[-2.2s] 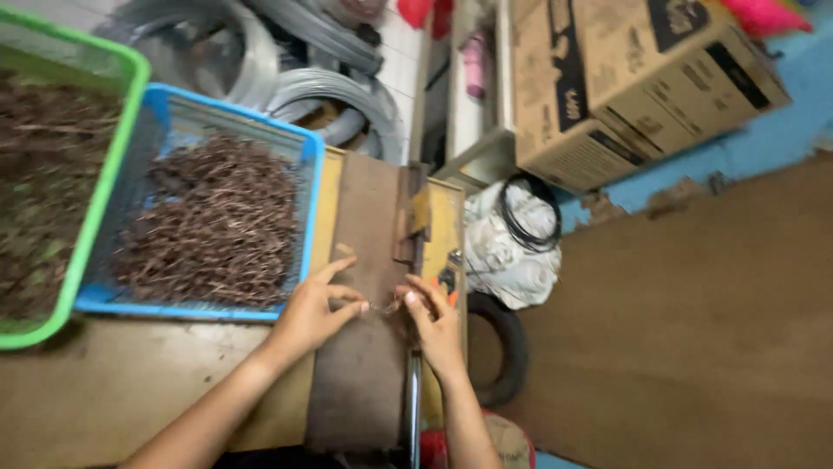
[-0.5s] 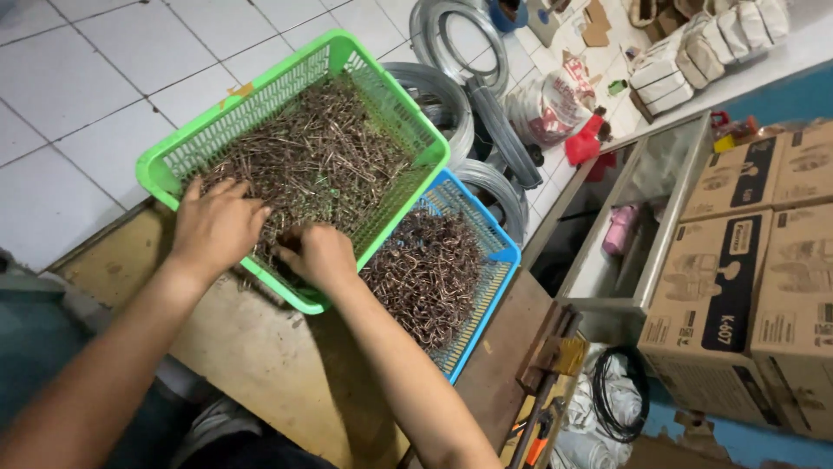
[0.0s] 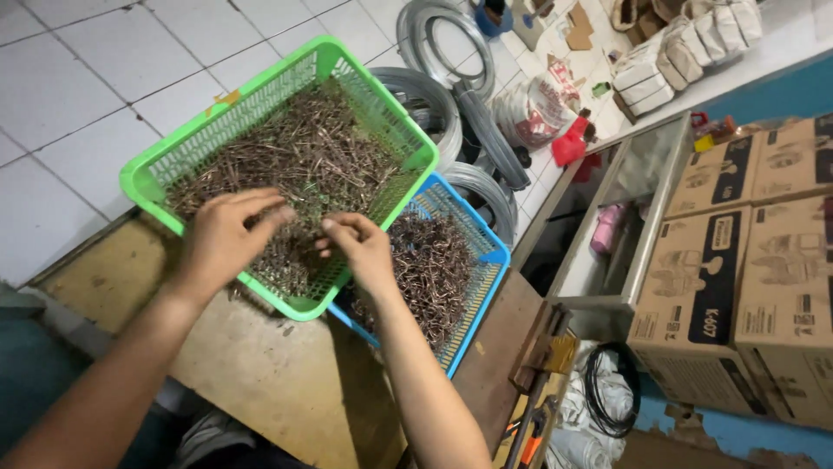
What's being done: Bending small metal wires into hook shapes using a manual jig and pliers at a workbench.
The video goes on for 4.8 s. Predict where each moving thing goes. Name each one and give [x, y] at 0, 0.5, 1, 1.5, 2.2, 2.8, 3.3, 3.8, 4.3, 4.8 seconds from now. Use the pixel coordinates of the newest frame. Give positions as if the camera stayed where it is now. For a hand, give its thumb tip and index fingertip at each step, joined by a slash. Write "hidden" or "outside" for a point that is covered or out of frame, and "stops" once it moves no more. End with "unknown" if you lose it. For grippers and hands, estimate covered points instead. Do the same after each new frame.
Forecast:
long metal lever of the bending jig: [531, 408] [531, 408] [543, 450] [567, 454] [590, 458] [567, 446] [551, 446] [558, 444] [553, 443] [539, 435]
small copper wire piece: [312, 228] [476, 301] [546, 356] [541, 347] [543, 356] [560, 362] stops
left hand: [288, 212]/[284, 199] [470, 301]/[477, 296] [533, 349]/[534, 348] [531, 340]/[527, 339] [535, 351]/[533, 346] [555, 359]/[557, 355] [555, 360]/[556, 356] [551, 360]/[554, 355] [554, 360]/[554, 357] [554, 363]/[554, 362]
right hand: [326, 225]/[328, 219] [488, 304]/[483, 300] [528, 449]/[533, 457] outside outside outside [534, 465]/outside [570, 432]/[519, 447] [561, 427]/[532, 459] [542, 425]/[509, 452]

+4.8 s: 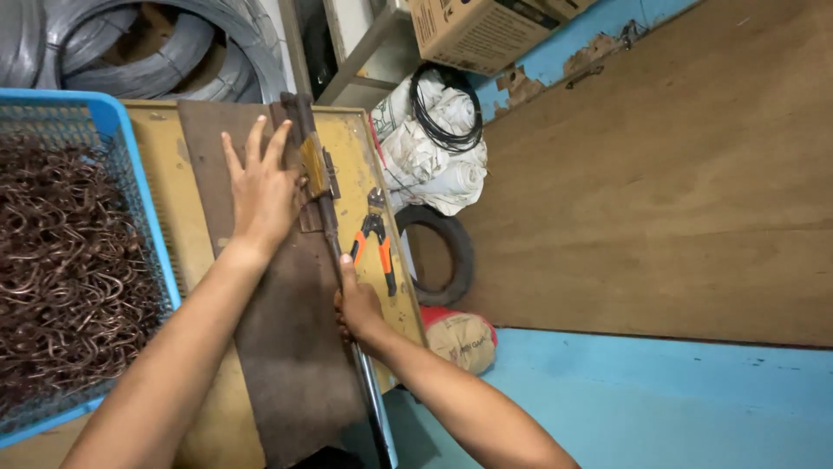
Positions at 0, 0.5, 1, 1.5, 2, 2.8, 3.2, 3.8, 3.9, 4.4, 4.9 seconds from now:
small copper wire piece: [312, 180] [311, 174] [310, 179] [313, 180] [310, 179] [306, 185] [307, 190] [310, 198] stops
left hand: [301, 187]/[300, 186] [301, 181]/[301, 178] [300, 183]/[297, 174] [291, 185]/[277, 150] [299, 186]/[295, 167] [294, 188]/[294, 175] [292, 193]/[294, 182] [301, 202]/[300, 194] stops
right hand: [343, 258]/[334, 310] [339, 255]/[330, 305] [346, 262]/[336, 311] [342, 261]/[334, 311] [343, 261]/[338, 309] [337, 286]/[349, 290] [343, 282]/[357, 286] [350, 276]/[364, 282] stops

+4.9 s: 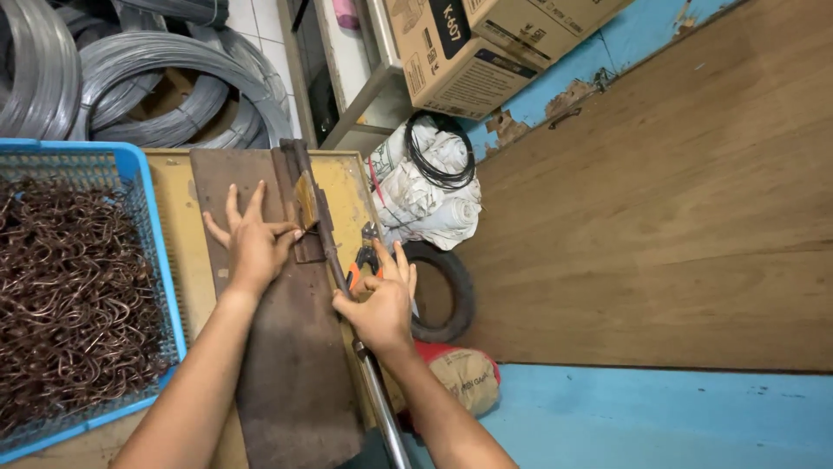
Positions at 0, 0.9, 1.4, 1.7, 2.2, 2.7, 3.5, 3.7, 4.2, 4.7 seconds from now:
long metal lever of the bending jig: [345, 296] [347, 297] [341, 308] [339, 311] [326, 293] stops
small copper wire piece: [307, 231] [305, 243] [301, 258] [305, 267] [242, 287] [47, 249] hidden hidden hidden hidden
left hand: [299, 236]/[298, 230] [288, 251]/[287, 244] [287, 263]/[281, 256] [287, 270]/[285, 264] [219, 290]/[218, 279] [4, 263]/[0, 254] outside outside outside outside
right hand: [337, 297]/[351, 302] [340, 299]/[352, 303] [336, 306]/[346, 305] [330, 302]/[347, 295] [256, 274]/[257, 251] [65, 240]/[91, 228] outside outside outside outside

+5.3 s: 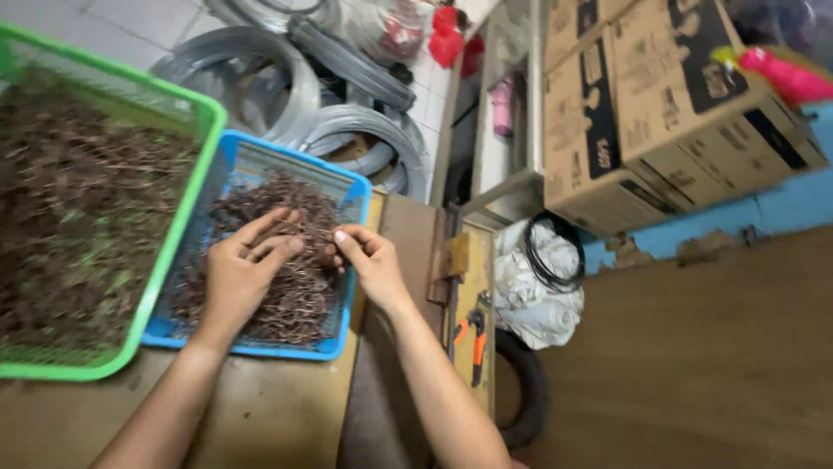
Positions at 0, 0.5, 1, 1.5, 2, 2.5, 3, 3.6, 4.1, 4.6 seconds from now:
long metal lever of the bending jig: [449, 341] [449, 341] [449, 341] [453, 357] [449, 358] [481, 354] [472, 350] [461, 347] stops
small copper wire piece: [320, 238] [444, 269] [451, 273] [446, 259] [430, 265] [435, 268] [450, 265] [453, 262] stops
left hand: [305, 244]/[287, 210] [430, 269]/[437, 264] [433, 270]/[438, 265] [431, 259]/[431, 258] [416, 265]/[416, 263] [419, 266]/[419, 261] [444, 264]/[442, 259] [447, 263]/[450, 256] stops
right hand: [339, 236]/[331, 234] [456, 269]/[449, 275] [471, 270]/[461, 277] [452, 376]/[461, 388] [451, 370]/[461, 371] [484, 363]/[492, 365] [478, 362]/[487, 376] [463, 365]/[470, 375] [468, 344]/[434, 369] [474, 329]/[461, 376]

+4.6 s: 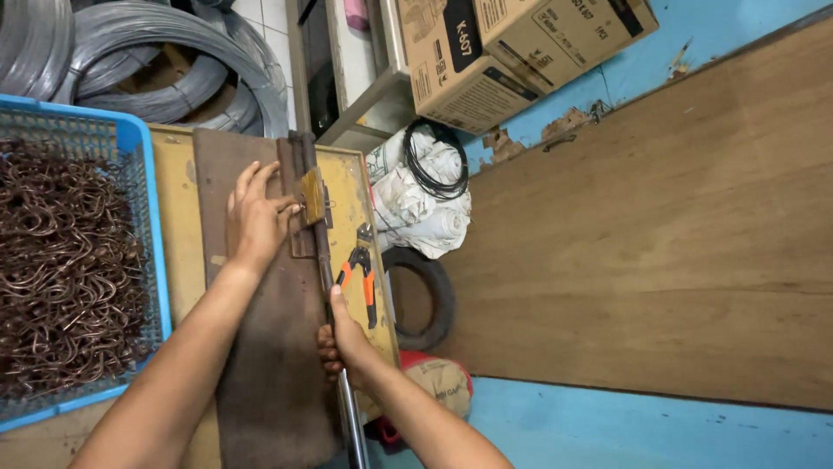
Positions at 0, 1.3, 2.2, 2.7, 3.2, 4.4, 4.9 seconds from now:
small copper wire piece: [305, 207] [305, 210] [308, 209] [308, 212] [306, 214] [299, 238] [302, 255]
left hand: [298, 206]/[299, 200] [302, 211]/[298, 206] [298, 203]/[281, 154] [303, 216]/[297, 201] [300, 215]/[299, 207] [285, 242]/[283, 236] [285, 257]/[280, 248]
right hand: [339, 284]/[334, 341] [326, 292]/[311, 343] [323, 292]/[309, 346] [326, 293]/[313, 348] [320, 321]/[333, 321] [339, 304]/[353, 305] [325, 314]/[336, 315]

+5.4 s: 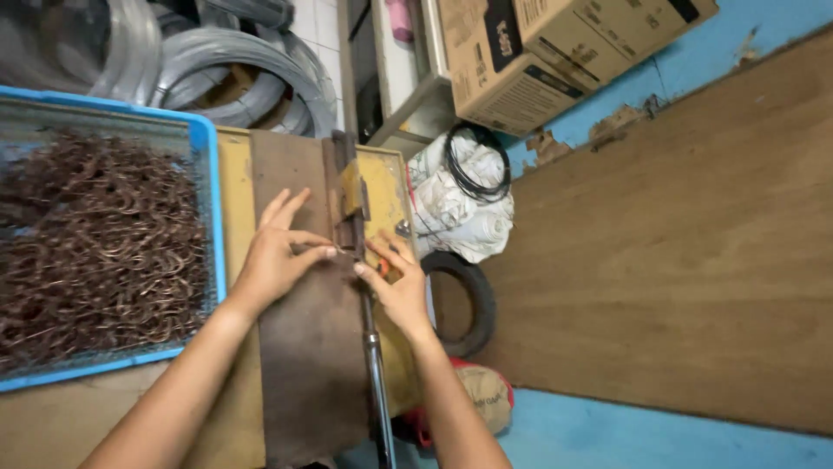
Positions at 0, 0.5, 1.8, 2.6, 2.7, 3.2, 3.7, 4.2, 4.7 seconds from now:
small copper wire piece: [345, 254] [158, 281] hidden hidden hidden hidden hidden hidden hidden
small copper wire piece: hidden hidden hidden hidden hidden outside outside [223, 208] [307, 188]
left hand: [330, 255]/[330, 243] [121, 292]/[122, 280] outside outside outside outside outside [182, 219]/[192, 208] [283, 195]/[287, 194]
right hand: [355, 269]/[368, 242] [184, 271]/[192, 258] outside outside outside outside [19, 227]/[17, 216] [251, 198]/[254, 210] [357, 314]/[374, 325]

